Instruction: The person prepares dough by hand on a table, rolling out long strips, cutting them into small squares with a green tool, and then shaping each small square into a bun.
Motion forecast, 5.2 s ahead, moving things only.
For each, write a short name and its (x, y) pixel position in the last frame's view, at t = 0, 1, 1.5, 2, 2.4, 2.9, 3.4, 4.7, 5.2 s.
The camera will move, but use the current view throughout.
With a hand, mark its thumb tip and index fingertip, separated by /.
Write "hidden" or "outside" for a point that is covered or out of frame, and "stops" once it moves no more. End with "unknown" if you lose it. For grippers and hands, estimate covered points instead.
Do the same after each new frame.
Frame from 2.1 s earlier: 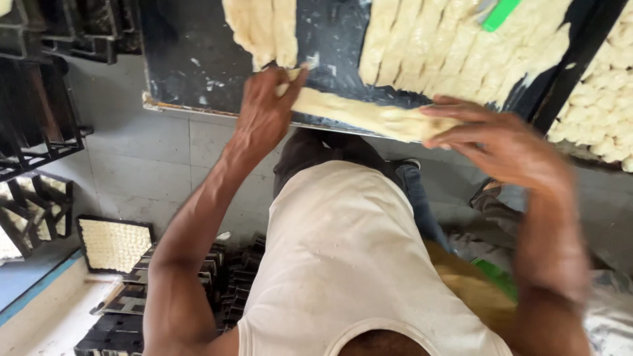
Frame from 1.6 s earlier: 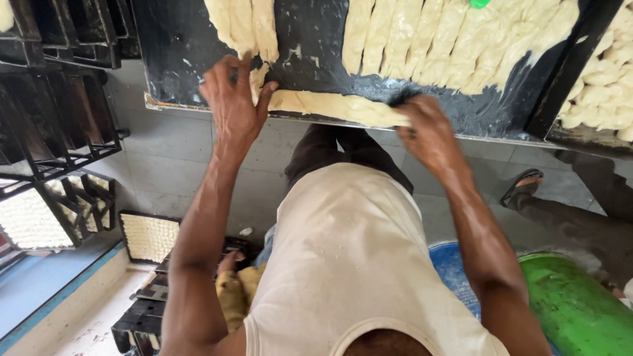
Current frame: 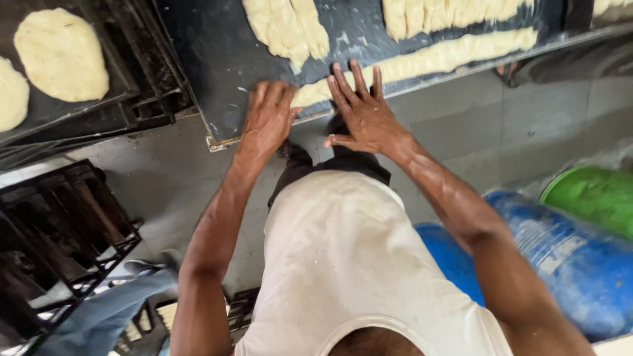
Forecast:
green-handled dough scraper: hidden outside (274, 70) (244, 62) (280, 60) (353, 32) (424, 21) hidden hidden
long dough strip: (410, 65) (341, 87) (341, 87) (341, 87) (341, 87) (341, 87) (341, 87) hidden hidden
small dough square: hidden hidden hidden hidden hidden (325, 85) (325, 85) (296, 71) (361, 68)
left hand: (302, 115)/(297, 91) (233, 134)/(208, 105) (229, 133)/(223, 122) (204, 132)/(201, 116) (206, 141)/(203, 128) (226, 139)/(225, 126) (274, 111)/(277, 97) (298, 46)/(307, 41) (354, 58)/(359, 41)
right hand: (329, 146)/(339, 76) outside (264, 74)/(263, 27) (238, 81)/(225, 49) (283, 70)/(273, 43) (355, 46)/(356, 14) (409, 33)/outside outside (395, 68)/(394, 51)

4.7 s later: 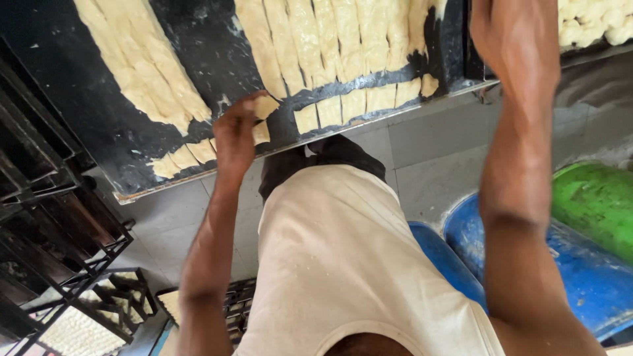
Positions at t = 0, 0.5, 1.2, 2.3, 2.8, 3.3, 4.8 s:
small dough square: (264, 105) (323, 106) (271, 117) (441, 41) hidden hidden hidden
small dough square: (381, 98) (381, 98) (381, 98) (381, 98) (381, 98) (349, 89) (202, 111)
left hand: (251, 105)/(261, 98) (303, 119)/(307, 103) (232, 162)/(224, 146) (450, 15)/outside outside (363, 99)/(370, 80) (213, 102)/(215, 88)
right hand: (473, 20)/(478, 9) (336, 136)/(333, 123) (240, 159)/(227, 137) (484, 5)/outside unknown

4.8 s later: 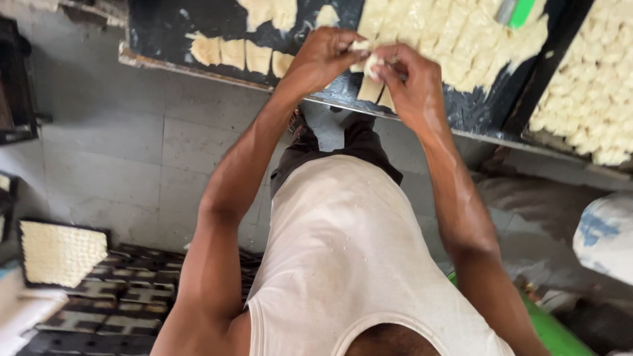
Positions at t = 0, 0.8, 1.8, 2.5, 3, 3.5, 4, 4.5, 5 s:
small dough square: (364, 51) (423, 78) (597, 59) hidden hidden hidden hidden hidden hidden
small dough square: hidden hidden hidden (480, 91) (433, 100) (431, 91) (398, 98) (376, 92) (420, 160)
left hand: (362, 50)/(364, 38) (421, 89)/(433, 58) (583, 53)/(593, 48) (467, 29)/(484, 19) (421, 101)/(428, 92) (428, 95)/(443, 83) (393, 101)/(408, 79) (371, 104)/(389, 84) (368, 79)/(369, 62)
right hand: (376, 65)/(375, 53) (433, 79)/(436, 67) (580, 72)/(611, 54) unknown

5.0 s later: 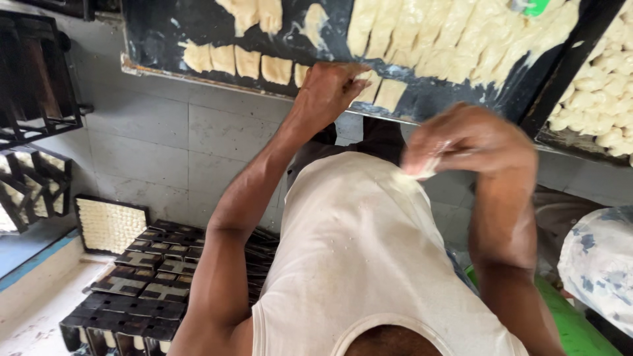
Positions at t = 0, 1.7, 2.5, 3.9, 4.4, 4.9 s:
small dough square: (303, 75) (303, 75) (254, 81) (565, 88) hidden hidden
small dough square: hidden hidden (273, 86) (273, 86) (298, 94) (320, 101)
left hand: (367, 84)/(368, 66) (328, 89)/(347, 75) (264, 82)/(267, 56) (501, 98)/(525, 95) (456, 19)/(477, 9) (372, 91)/(384, 84)
right hand: (412, 145)/(399, 129) outside (304, 96)/(292, 88) (520, 100)/(535, 86) unknown

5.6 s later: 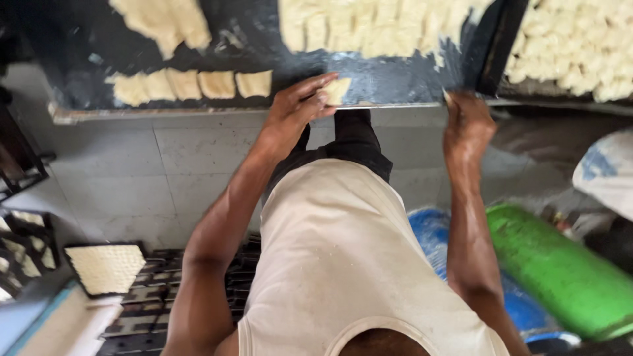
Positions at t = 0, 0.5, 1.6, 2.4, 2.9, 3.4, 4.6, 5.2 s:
small dough square: (335, 91) (342, 110) (397, 93) hidden hidden hidden hidden hidden
small dough square: (254, 84) (254, 84) (254, 84) (265, 83) (273, 82) (317, 66) (339, 87) (393, 88)
left hand: (325, 98)/(332, 76) (332, 129)/(334, 86) (410, 88)/(414, 70) outside (284, 89)/(296, 81) (314, 75)/(314, 53) (339, 100)/(346, 69) (394, 81)/(400, 69)
right hand: (454, 100)/(455, 91) (335, 113)/(332, 101) (436, 75)/(442, 50) unknown

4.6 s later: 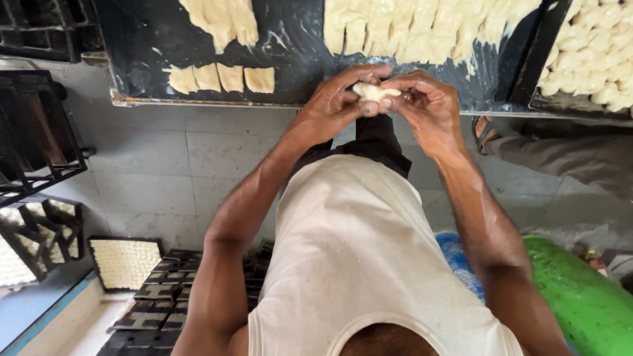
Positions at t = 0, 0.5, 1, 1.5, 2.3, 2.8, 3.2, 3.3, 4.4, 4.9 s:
small dough square: (375, 92) (443, 88) (599, 43) hidden hidden hidden hidden hidden hidden hidden
small dough square: (259, 80) (259, 80) (259, 80) (259, 80) (246, 86) (284, 103) (325, 110) (345, 116) hidden hidden
left hand: (374, 105)/(384, 75) (429, 87)/(435, 76) (489, 51)/(511, 40) (460, 52)/(466, 41) (243, 91)/(240, 70) (289, 106)/(294, 93) (333, 113)/(347, 97) (348, 114)/(362, 98) (589, 33)/(628, 10) (230, 82)/(232, 59)
right hand: (385, 96)/(386, 78) (431, 108)/(438, 86) (589, 63)/(598, 52) outside (450, 92)/(456, 69) (320, 101)/(316, 97) (344, 128)/(337, 110) (357, 131)/(351, 117) unknown

